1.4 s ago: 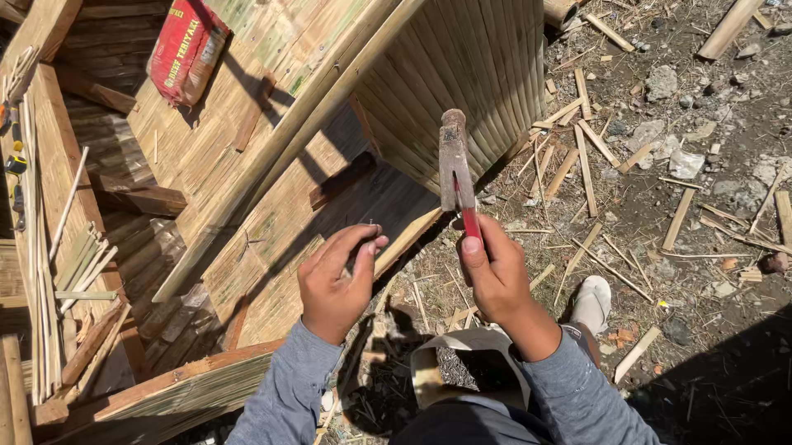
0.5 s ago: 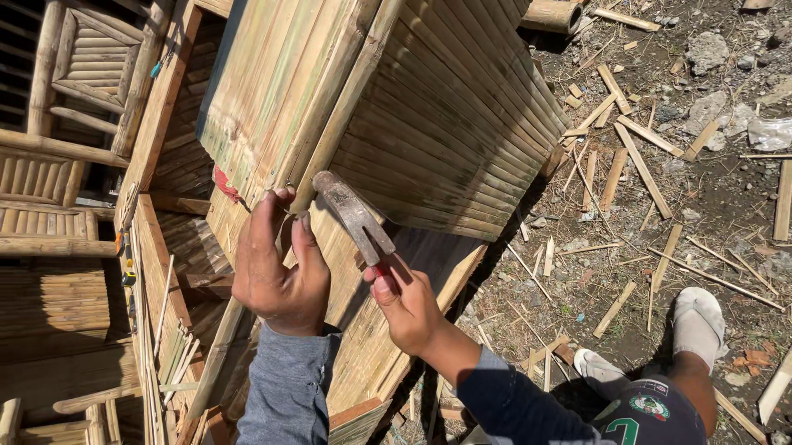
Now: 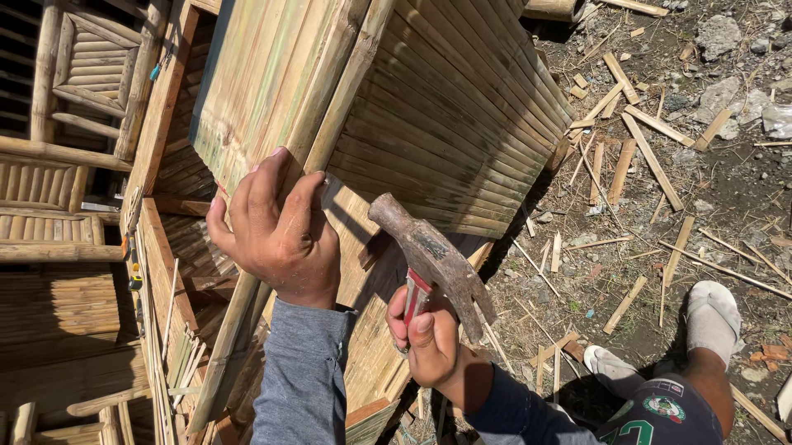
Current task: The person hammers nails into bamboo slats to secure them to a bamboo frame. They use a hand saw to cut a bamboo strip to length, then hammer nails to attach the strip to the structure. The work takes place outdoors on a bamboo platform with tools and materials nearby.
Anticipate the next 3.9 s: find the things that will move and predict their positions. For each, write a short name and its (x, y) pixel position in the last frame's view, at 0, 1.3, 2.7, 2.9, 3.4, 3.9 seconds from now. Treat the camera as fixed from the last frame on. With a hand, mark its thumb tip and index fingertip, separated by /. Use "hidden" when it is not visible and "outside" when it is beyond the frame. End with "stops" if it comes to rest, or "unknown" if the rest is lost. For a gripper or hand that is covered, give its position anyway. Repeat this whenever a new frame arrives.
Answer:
red-handled claw hammer: (424, 274) (439, 308) (390, 240) (450, 333) (459, 270) (383, 244)
pair of short bamboo strip ends: (229, 346) (197, 425) (207, 376) (216, 374) (214, 372) (210, 368)
left hand: (309, 193)/(319, 175) (295, 252)/(260, 286) (295, 251)/(272, 282) (296, 255)/(272, 291) stops
right hand: (419, 317)/(390, 309) (421, 340)/(391, 330) (397, 282)/(380, 296) (439, 315)/(416, 306) (422, 281)/(400, 280) (381, 272)/(372, 286)

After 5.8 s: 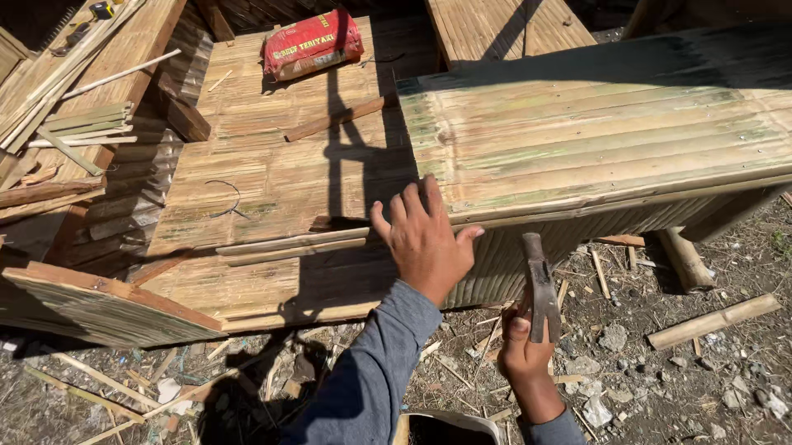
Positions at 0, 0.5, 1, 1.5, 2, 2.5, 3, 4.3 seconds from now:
red-handled claw hammer: (540, 297) (442, 145) hidden hidden hidden (460, 175) stops
hand saw with orange and black handle: hidden outside outside outside (87, 106) (302, 174) (270, 154) (304, 177)
pair of short bamboo strip ends: (309, 245) (269, 258) (257, 252) (245, 246) (235, 241) (285, 242) (293, 249) (296, 243)
left hand: (478, 231)/(427, 183) (360, 275)/(344, 249) (199, 340)/(199, 336) (145, 345)/(151, 339) (307, 264)/(302, 274) (388, 224)/(389, 229) (395, 234)/(387, 240) (395, 225)/(393, 232)
right hand: (522, 325)/(512, 312) (424, 210)/(440, 181) outside outside (316, 99)/(367, 97) (467, 193)/(495, 183) (396, 160)/(420, 155) (430, 228)/(453, 215)

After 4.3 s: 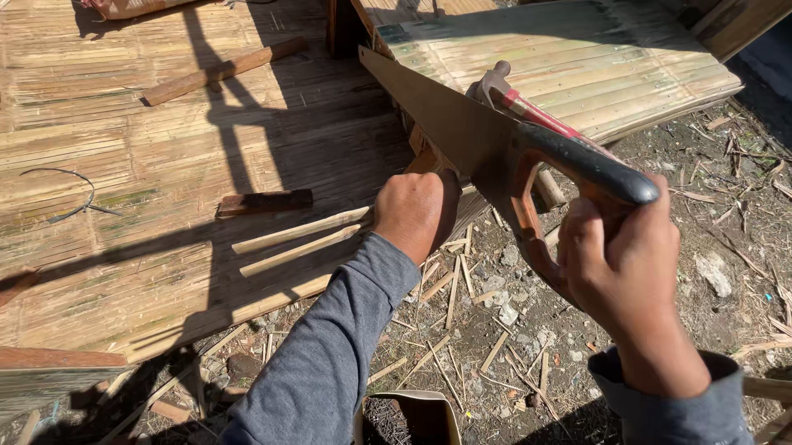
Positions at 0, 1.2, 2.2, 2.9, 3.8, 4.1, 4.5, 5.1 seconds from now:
hand saw with orange and black handle: (501, 155) (478, 144) (544, 248) (509, 213) (517, 269) (492, 204) (573, 242) (3, 215)
pair of short bamboo strip ends: (322, 235) (318, 223) (322, 240) (317, 235) (321, 245) (288, 255) hidden hidden
left hand: (429, 194)/(428, 203) (432, 189)/(430, 196) (430, 203)/(429, 201) (424, 205)/(424, 212) (443, 204)/(430, 205) (412, 195)/(394, 206) (426, 305)/(421, 277) (26, 385)/(28, 354)
right hand: (573, 192)/(594, 177) (533, 209)/(556, 199) (641, 341)/(678, 317) (565, 305)/(602, 294) (564, 367)/(599, 345) (534, 308)/(561, 297) (602, 345)/(638, 328) (113, 350)/(110, 311)

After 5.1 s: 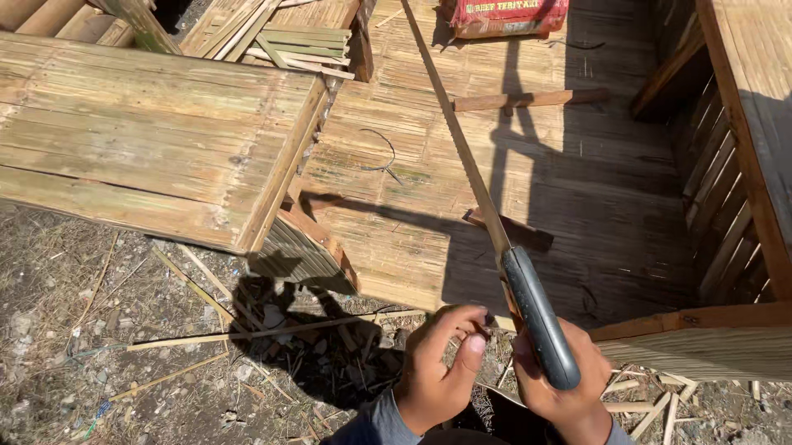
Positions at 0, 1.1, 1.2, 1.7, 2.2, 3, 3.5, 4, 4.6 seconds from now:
hand saw with orange and black handle: (485, 204) (166, 99) (166, 99) (166, 99) hidden hidden hidden hidden hidden
left hand: (478, 339)/(479, 315) (545, 166)/(529, 144) (545, 145)/(539, 133) (489, 17)/(486, 28) outside (690, 25)/(691, 40) (727, 36)/(724, 49) outside outside
right hand: (519, 343)/(542, 318) (525, 30)/(512, 27) outside outside outside outside outside outside outside

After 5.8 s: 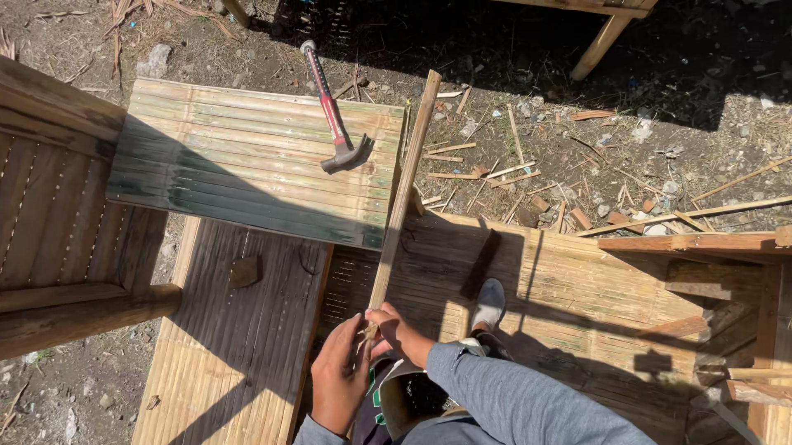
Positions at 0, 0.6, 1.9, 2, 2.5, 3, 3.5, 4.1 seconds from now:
red-handled claw hammer: (332, 115) (332, 115) (411, 123) (411, 124) (410, 123) (402, 116) (450, 187) (426, 199)
long bamboo strip: (394, 235) (398, 202) (392, 179) (392, 180) (393, 211) (393, 207) stops
left hand: (366, 344)/(359, 320) (415, 176)/(411, 165) (414, 200)/(413, 182) (414, 202)/(411, 189) (412, 176)/(419, 165) (416, 145)/(420, 135) (414, 152)/(417, 144) (414, 152)/(417, 144)
right hand: (372, 313)/(366, 314) (419, 262)/(418, 262) (404, 117)/(405, 111) (404, 118)/(404, 114) (405, 117)/(405, 113) (401, 119)/(403, 116) (465, 176)/(446, 175) (441, 192)/(425, 208)

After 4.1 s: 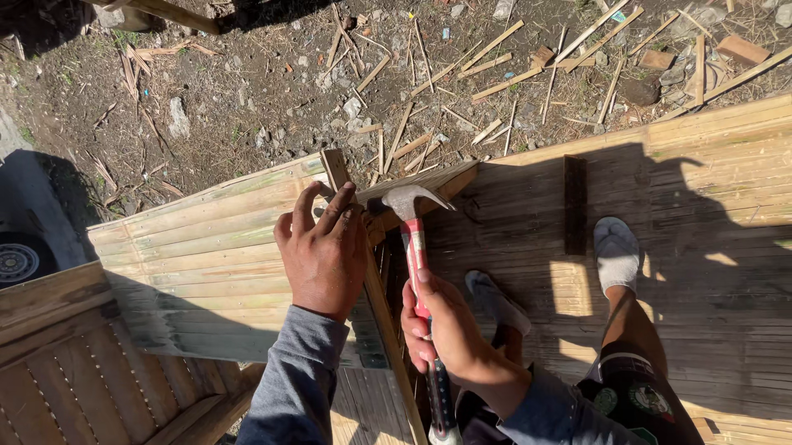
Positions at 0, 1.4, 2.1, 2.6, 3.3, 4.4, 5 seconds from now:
red-handled claw hammer: (418, 266) (405, 282) (465, 281) (521, 407) (442, 387) (500, 401) (467, 410)
long bamboo strip: (377, 297) (378, 296) (389, 331) (389, 331) (389, 322) (397, 340) (391, 327)
left hand: (358, 216)/(357, 201) (355, 275)/(326, 220) outside/(492, 444) outside (379, 341)/(380, 336) (400, 337)/(405, 332) (377, 345)/(411, 359)
right hand: (425, 273)/(411, 308) (426, 280)/(407, 316) (474, 272)/(455, 311) (526, 408)/(498, 422) (447, 415)/(442, 427) (467, 436)/(466, 438) (464, 438)/outside

